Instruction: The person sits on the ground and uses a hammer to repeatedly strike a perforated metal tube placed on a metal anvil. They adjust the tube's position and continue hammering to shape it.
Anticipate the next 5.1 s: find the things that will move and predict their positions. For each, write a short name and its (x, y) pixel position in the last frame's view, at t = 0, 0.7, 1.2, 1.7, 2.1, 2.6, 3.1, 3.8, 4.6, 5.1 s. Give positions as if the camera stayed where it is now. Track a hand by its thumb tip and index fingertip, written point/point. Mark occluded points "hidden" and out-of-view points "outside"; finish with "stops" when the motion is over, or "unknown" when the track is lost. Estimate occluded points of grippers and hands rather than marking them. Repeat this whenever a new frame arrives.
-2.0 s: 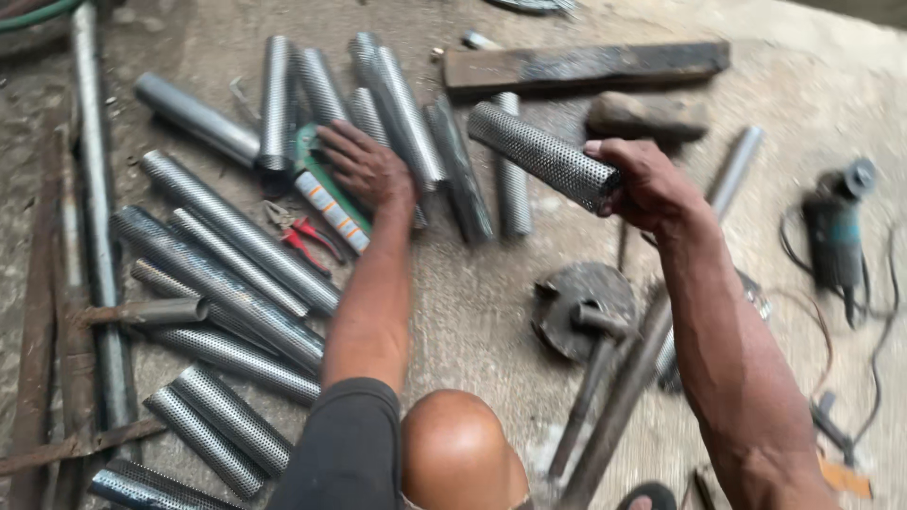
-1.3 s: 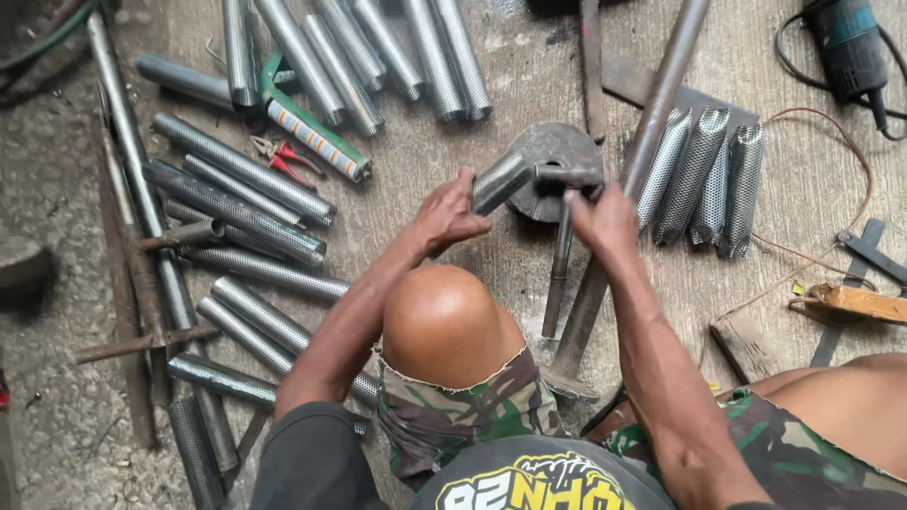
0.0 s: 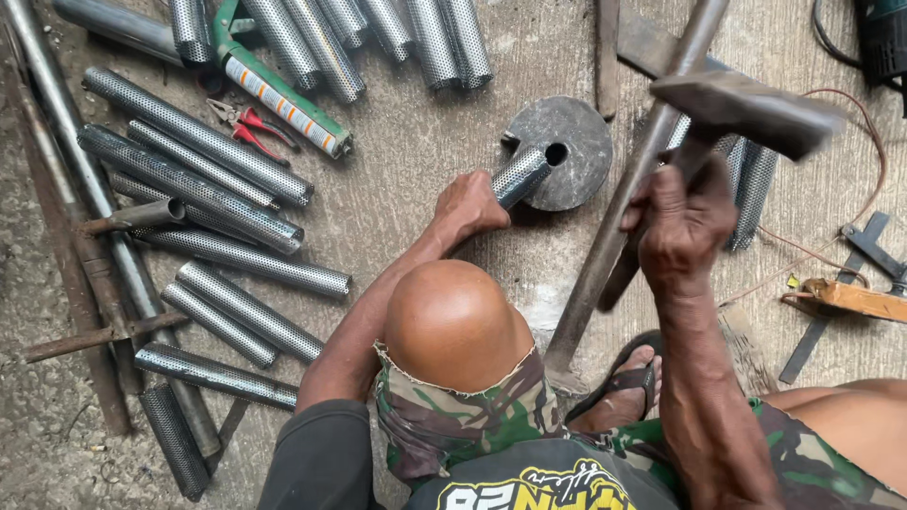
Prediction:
perforated metal tube: (500, 193) (498, 192) (501, 194) (501, 193) (485, 186) (490, 193) (490, 196) (507, 208) (506, 202) (508, 215)
metal-handled hammer: (687, 170) (638, 194) (628, 189) (622, 225) (607, 227) (708, 178) (694, 170) (604, 223) (643, 248) (676, 270)
left hand: (493, 219)/(486, 208) (494, 221)/(484, 211) (507, 222)/(486, 216) (518, 221)/(489, 184) (480, 200)/(475, 182) (484, 180)/(483, 188) (484, 193)/(483, 195) (533, 232)/(515, 198) (536, 224)/(498, 179) (521, 209)/(514, 215)
right hand: (667, 164)/(660, 161) (589, 166)/(601, 161) (598, 163)/(607, 178) (608, 198)/(606, 216) (595, 200)/(591, 217) (692, 168)/(690, 163) (688, 148)/(671, 166) (589, 199)/(595, 214) (611, 232)/(628, 220) (706, 228)/(633, 221)

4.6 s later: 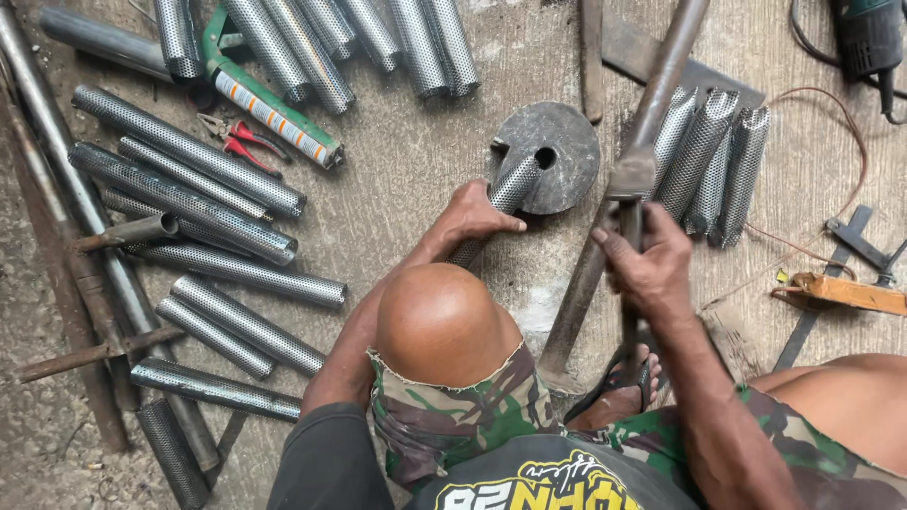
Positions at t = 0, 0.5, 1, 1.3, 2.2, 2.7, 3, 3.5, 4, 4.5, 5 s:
metal-handled hammer: (631, 248) (663, 268) (660, 176) (591, 203) (691, 179) (615, 206) (580, 237) (588, 258) (573, 215) (588, 219) (626, 211)
left hand: (526, 226)/(487, 183) (511, 213)/(504, 218) (493, 219)/(481, 209) (511, 218)/(484, 197) (497, 221)/(485, 209) (503, 226)/(486, 209) (493, 202)/(484, 197) (486, 206)/(481, 198) (487, 188)/(485, 193) (487, 193)/(484, 198) (511, 224)/(485, 184)
right hand: (599, 233)/(615, 221) (690, 227)/(619, 222) (626, 162)/(632, 162) (557, 185)/(582, 186) (702, 171)/(654, 174) (631, 178)/(580, 201) (574, 180)/(554, 208) (593, 223)/(572, 223) (559, 203)/(570, 205) (595, 193)/(605, 186) (625, 185)/(615, 207)

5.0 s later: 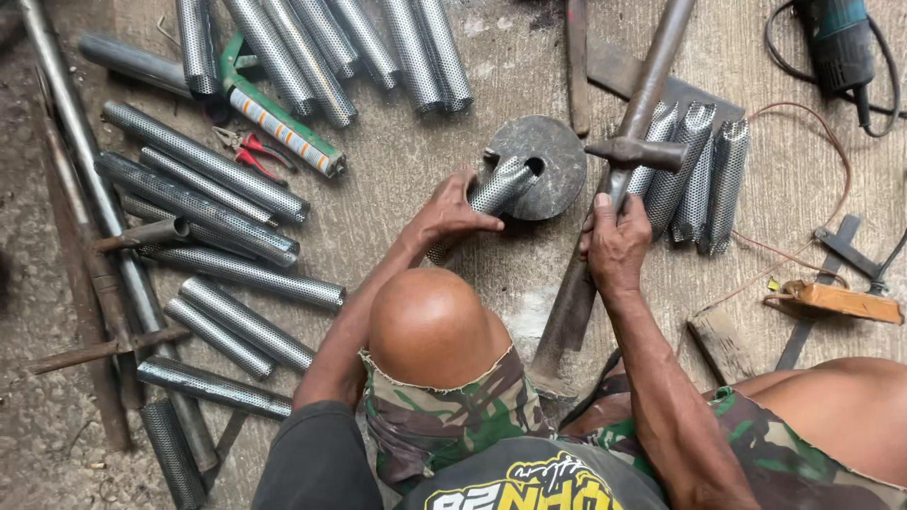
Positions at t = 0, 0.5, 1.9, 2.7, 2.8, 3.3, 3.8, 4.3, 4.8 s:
perforated metal tube: (485, 203) (491, 222) (482, 223) (480, 220) (484, 236) (487, 208) (480, 209) (487, 205) (480, 209)
metal-handled hammer: (608, 215) (590, 233) (644, 197) (566, 218) (574, 223) (605, 219) (618, 201) (587, 209) (573, 229)
left hand: (502, 231)/(479, 194) (516, 235)/(503, 220) (499, 234)/(497, 229) (503, 236)/(494, 232) (507, 237)/(497, 233) (496, 233)/(478, 211) (496, 222)/(479, 210) (487, 209)/(481, 209) (484, 210)/(478, 209)
right hand: (606, 191)/(598, 212) (578, 216)/(582, 216) (641, 183)/(624, 187) (564, 192)/(581, 198) (547, 199)/(569, 207) (586, 195)/(596, 212) (606, 185)/(604, 200) (563, 200)/(581, 207) (553, 214)/(567, 211)

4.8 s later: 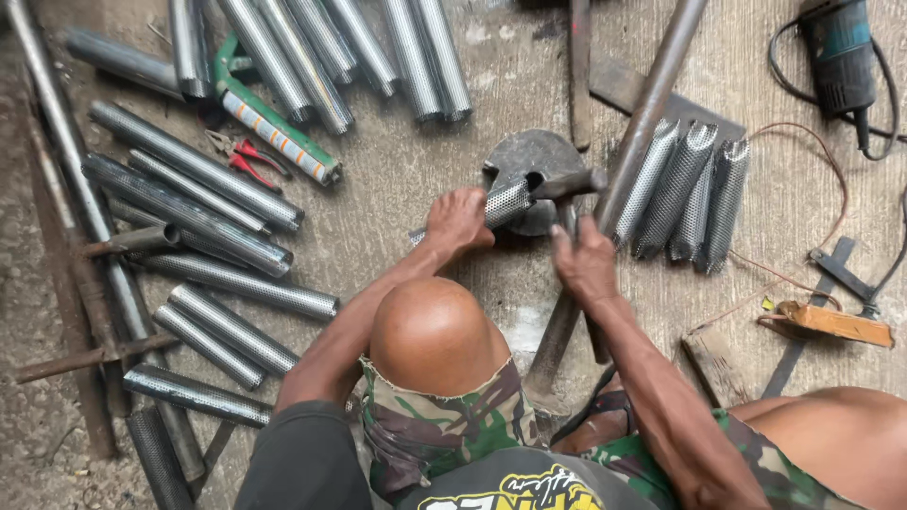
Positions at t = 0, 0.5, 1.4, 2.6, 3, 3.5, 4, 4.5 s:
metal-handled hammer: (572, 241) (566, 232) (586, 241) (561, 245) (618, 212) (593, 235) (558, 223) (589, 211)
left hand: (482, 216)/(476, 215) (491, 216)/(477, 210) (478, 225)/(467, 205) (478, 201)/(478, 206) (472, 220)/(466, 209) (483, 219)/(469, 204) (479, 194)/(474, 205) (473, 186)/(473, 200)
right hand: (553, 225)/(566, 223) (570, 208)/(587, 206) (558, 227)/(567, 216) (544, 200)/(552, 219) (631, 192)/(604, 184) (601, 200)/(578, 206) (539, 202)/(548, 203) (557, 192)/(563, 185)

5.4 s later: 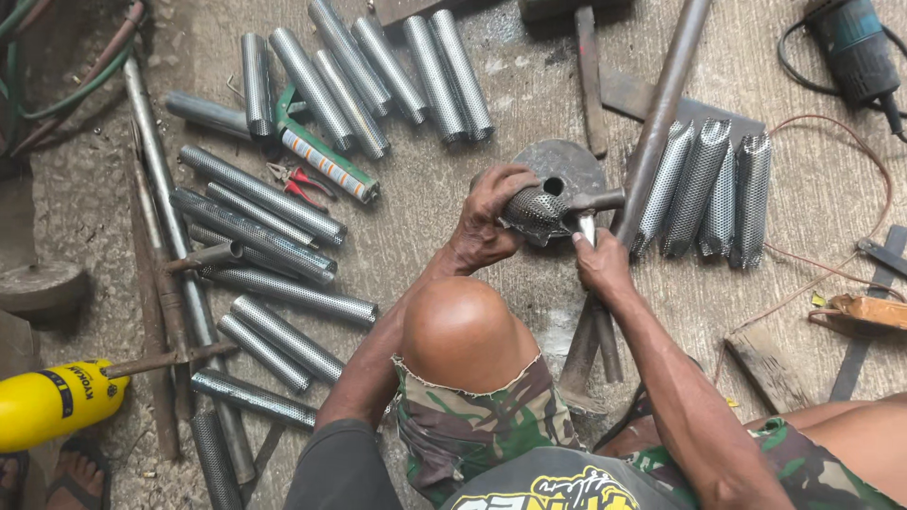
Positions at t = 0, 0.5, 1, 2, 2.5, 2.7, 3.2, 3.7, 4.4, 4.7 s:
perforated metal tube: (527, 211) (514, 203) (513, 224) (508, 233) (518, 240) (516, 245) (517, 226) (515, 223) (508, 234) (505, 237)
metal-handled hammer: (591, 259) (594, 262) (644, 196) (604, 234) (598, 256) (597, 257) (620, 213) (626, 200) (617, 240) (632, 202)
left hand: (537, 226)/(539, 185) (514, 221)/(520, 190) (515, 242)/(505, 230) (523, 257)/(501, 228) (533, 226)/(519, 219) (545, 246)/(518, 231) (514, 243)/(508, 228) (509, 240)/(508, 225) (529, 223)/(517, 224) (526, 253)/(515, 240)
right hand: (566, 241)/(577, 249) (570, 236)/(580, 245) (628, 182)/(637, 193) (579, 220)/(593, 221) (592, 224)/(581, 234) (595, 221)/(576, 232) (599, 187)/(594, 194) (603, 180)/(597, 193) (612, 208)/(601, 228) (626, 182)/(611, 199)

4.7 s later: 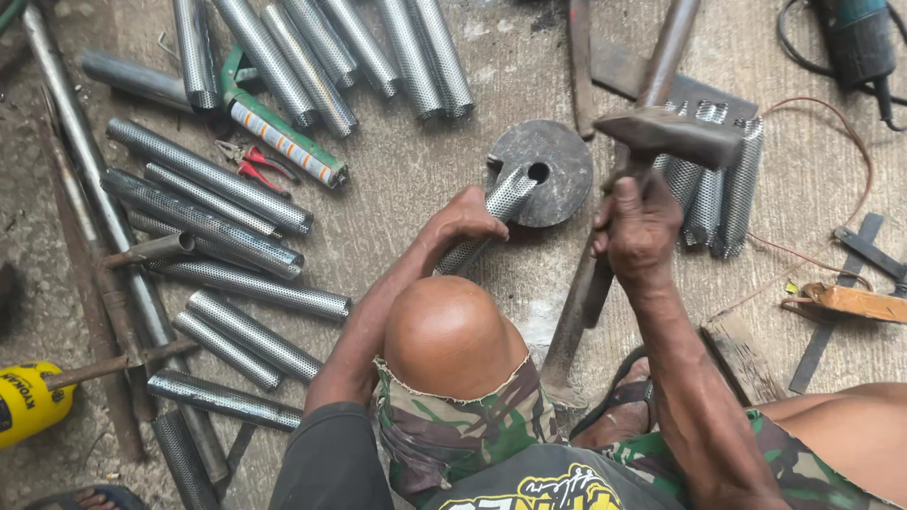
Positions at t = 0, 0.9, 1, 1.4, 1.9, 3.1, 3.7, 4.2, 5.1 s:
perforated metal tube: (486, 222) (482, 229) (483, 231) (481, 231) (485, 232) (509, 227) (514, 236) (486, 246) (484, 250)
metal-handled hammer: (628, 198) (571, 229) (580, 227) (609, 228) (597, 223) (600, 237) (606, 238) (602, 243) (551, 249)
left hand: (508, 241)/(496, 225) (506, 246)/(491, 217) (512, 246)/(494, 215) (512, 216)/(497, 218) (509, 236)/(503, 228) (515, 267)/(536, 211) (525, 270)/(521, 201) (508, 237)/(496, 227) (508, 230)/(494, 232)
right hand: (623, 177)/(605, 193) (542, 209)/(553, 223) (566, 200)/(568, 218) (612, 198)/(591, 218) (571, 196)/(570, 213) (595, 204)/(590, 227) (599, 201)/(591, 227) (582, 220)/(590, 223) (523, 222)/(538, 232)

